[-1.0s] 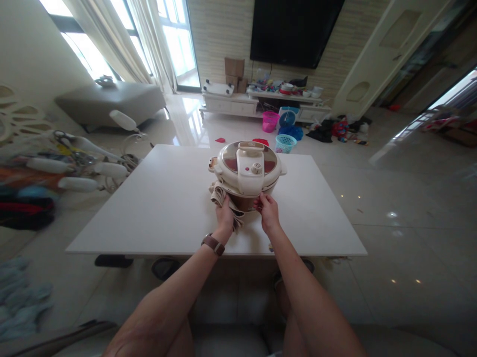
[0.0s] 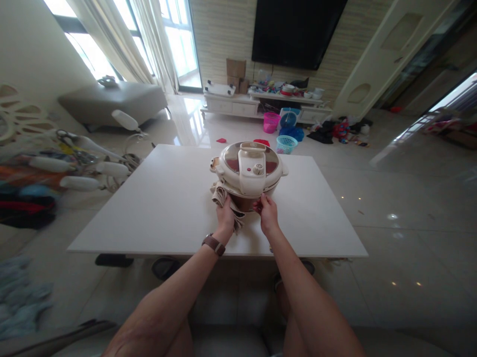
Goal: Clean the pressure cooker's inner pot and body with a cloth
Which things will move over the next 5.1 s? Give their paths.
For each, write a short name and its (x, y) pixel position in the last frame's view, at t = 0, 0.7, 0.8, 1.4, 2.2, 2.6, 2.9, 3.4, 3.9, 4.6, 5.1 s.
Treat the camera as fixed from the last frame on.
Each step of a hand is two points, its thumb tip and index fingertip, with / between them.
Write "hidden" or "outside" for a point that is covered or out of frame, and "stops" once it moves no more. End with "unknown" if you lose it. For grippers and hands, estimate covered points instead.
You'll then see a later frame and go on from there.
beige cloth: (223, 197) (237, 206) (237, 206) (225, 199) (242, 207) (238, 206) (221, 198) (230, 203) stops
left hand: (229, 194)/(228, 191) (247, 207)/(240, 200) (247, 207)/(240, 200) (233, 198)/(229, 191) (252, 209)/(249, 203) (247, 206)/(244, 200) (226, 194)/(228, 190) (237, 202)/(235, 197) (241, 204)/(238, 198) stops

